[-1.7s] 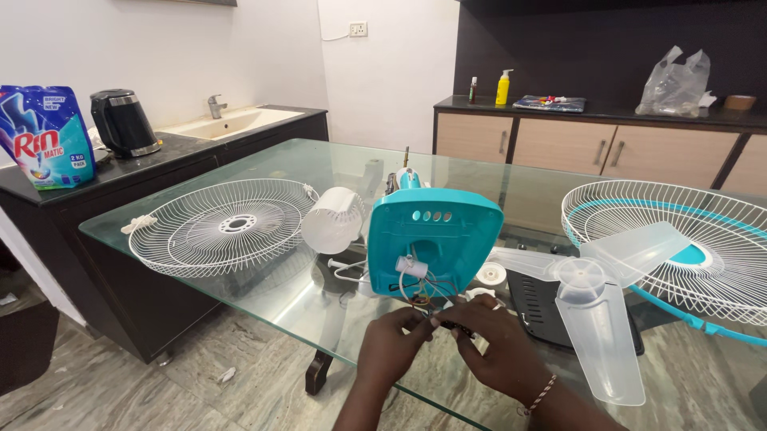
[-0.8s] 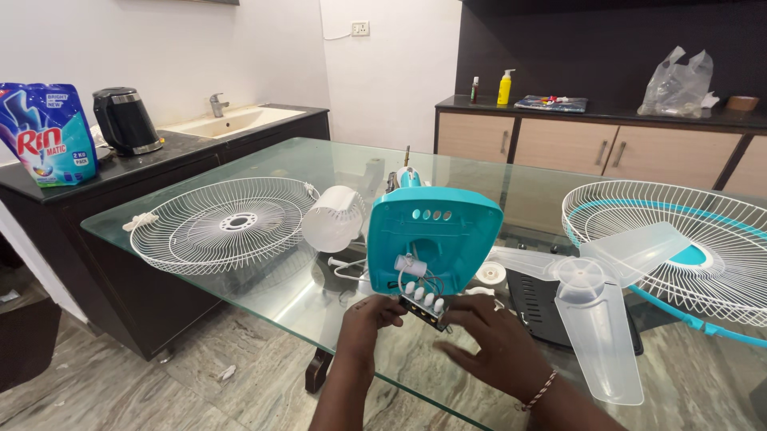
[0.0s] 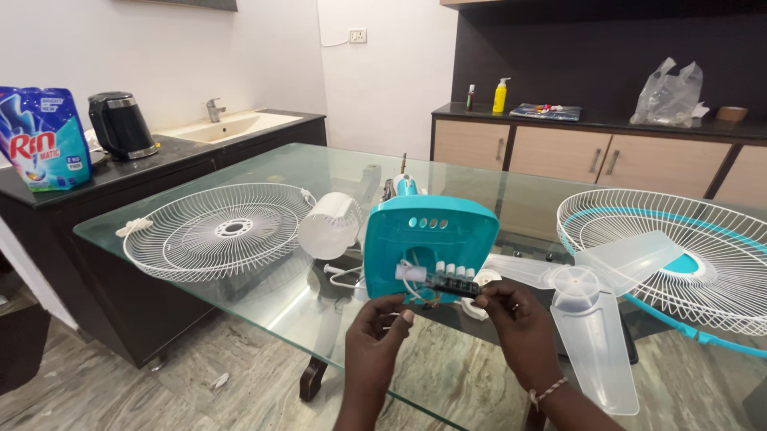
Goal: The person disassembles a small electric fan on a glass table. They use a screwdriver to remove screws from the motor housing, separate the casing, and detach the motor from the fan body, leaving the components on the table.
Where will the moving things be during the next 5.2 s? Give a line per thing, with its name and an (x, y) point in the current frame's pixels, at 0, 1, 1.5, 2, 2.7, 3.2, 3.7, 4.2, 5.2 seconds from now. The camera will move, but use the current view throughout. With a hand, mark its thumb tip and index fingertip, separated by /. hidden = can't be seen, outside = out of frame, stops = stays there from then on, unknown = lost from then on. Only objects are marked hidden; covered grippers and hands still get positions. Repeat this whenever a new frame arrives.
black switch block with white buttons: (453, 283) (431, 343) (430, 339) (425, 267) (435, 241) (430, 239) (430, 237) stops
left hand: (412, 315)/(406, 302) (403, 358)/(405, 330) (407, 352)/(410, 318) (400, 286)/(399, 261) (406, 238)/(397, 179) (413, 256)/(407, 192) (409, 247)/(406, 194) (409, 241)/(402, 195) (404, 237)/(400, 190)
right hand: (483, 302)/(485, 295) (463, 334)/(463, 317) (453, 349)/(448, 331) (468, 267)/(454, 264) (465, 244)/(461, 250) (467, 240)/(455, 250) (465, 239)/(455, 248) (456, 242)/(451, 245) (488, 286)/(496, 266)

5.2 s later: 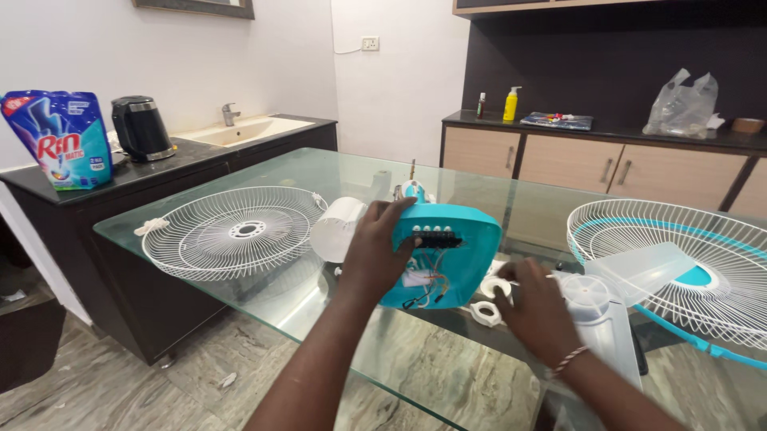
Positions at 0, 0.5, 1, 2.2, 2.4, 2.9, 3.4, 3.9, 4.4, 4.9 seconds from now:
translucent three-blade fan propeller: (584, 296) (600, 289) (625, 273) (671, 269) (673, 278) stops
right hand: (495, 293)/(503, 274) (558, 306)/(562, 280) (586, 278)/(590, 275) (633, 271)/(628, 255) (585, 273)/(577, 259) (476, 256)/(491, 205) (446, 243)/(458, 200) (446, 237)/(460, 201) (445, 238)/(460, 202) (451, 240)/(474, 201)

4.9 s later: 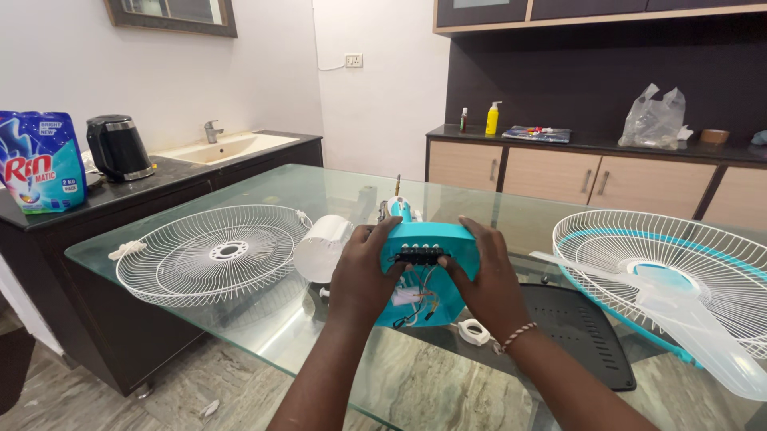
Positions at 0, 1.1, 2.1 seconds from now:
black switch block with white buttons: (418, 255) (430, 256) (437, 257)
teal fan body with base: (421, 269) (433, 272) (440, 273)
right hand: (440, 260)/(463, 219) (524, 302)/(524, 296) (520, 351)/(524, 347)

